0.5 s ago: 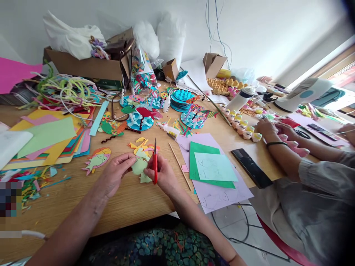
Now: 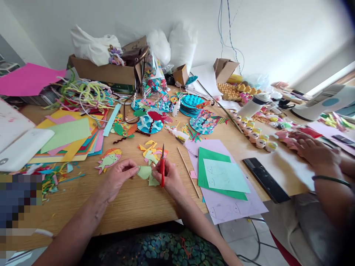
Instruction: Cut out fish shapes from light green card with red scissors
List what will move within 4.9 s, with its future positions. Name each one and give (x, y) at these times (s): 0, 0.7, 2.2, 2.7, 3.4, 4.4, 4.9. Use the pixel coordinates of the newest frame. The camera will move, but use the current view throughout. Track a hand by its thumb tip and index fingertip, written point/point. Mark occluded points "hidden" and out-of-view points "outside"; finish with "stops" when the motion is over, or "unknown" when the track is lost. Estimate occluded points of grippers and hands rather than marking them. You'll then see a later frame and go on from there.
red scissors: (163, 167) (165, 169) (168, 181) (170, 181) (169, 182) (254, 174) (244, 167)
light green fish cutout: (144, 172) hidden (107, 162) stops
light green card offcut: (154, 179) (154, 178) (158, 176) (158, 173) (160, 168) stops
right hand: (152, 173)/(158, 169) (153, 171)/(159, 171) (169, 183)/(170, 186) (170, 184)/(172, 187) (169, 183)/(170, 185) (250, 179)/(250, 177) (242, 173)/(242, 171)

